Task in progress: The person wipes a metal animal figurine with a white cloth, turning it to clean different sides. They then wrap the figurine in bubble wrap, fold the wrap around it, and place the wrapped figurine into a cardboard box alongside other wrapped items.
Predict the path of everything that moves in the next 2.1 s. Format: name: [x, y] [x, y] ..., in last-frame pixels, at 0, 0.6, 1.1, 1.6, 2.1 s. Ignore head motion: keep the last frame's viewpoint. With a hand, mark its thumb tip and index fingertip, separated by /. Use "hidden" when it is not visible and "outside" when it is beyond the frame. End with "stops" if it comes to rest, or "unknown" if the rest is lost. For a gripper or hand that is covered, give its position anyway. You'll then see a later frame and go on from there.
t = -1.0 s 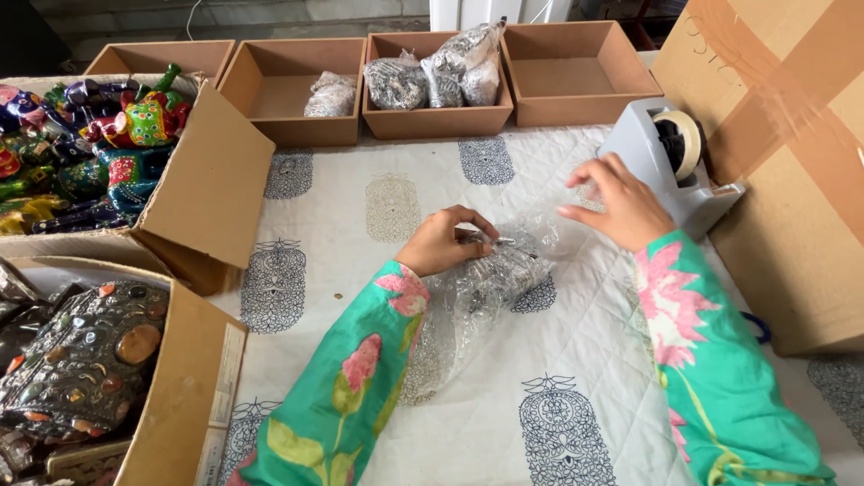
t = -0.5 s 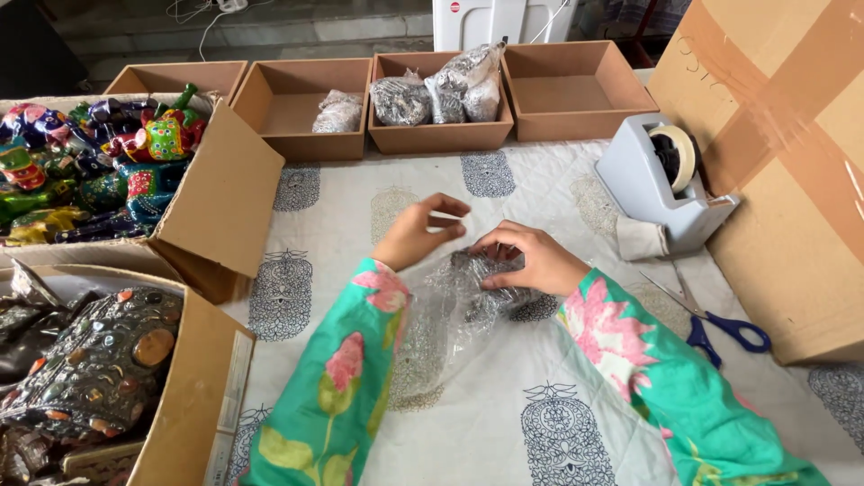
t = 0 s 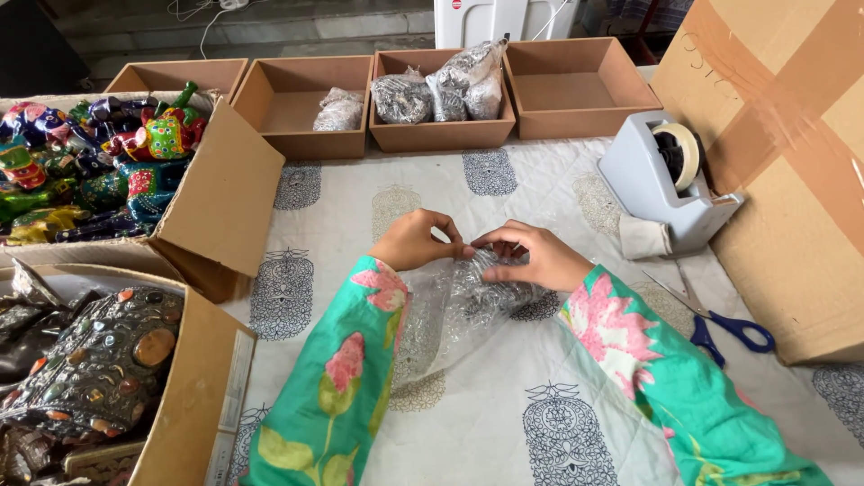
left hand: [470, 257]/[452, 248] [472, 257]/[459, 244] [466, 269]/[459, 266] [469, 265]/[468, 258] [466, 265]/[462, 265]
right hand: [486, 280]/[477, 248] [483, 259]/[487, 252] [480, 266]/[484, 258] [495, 253]/[494, 248] [665, 192]/[681, 193]

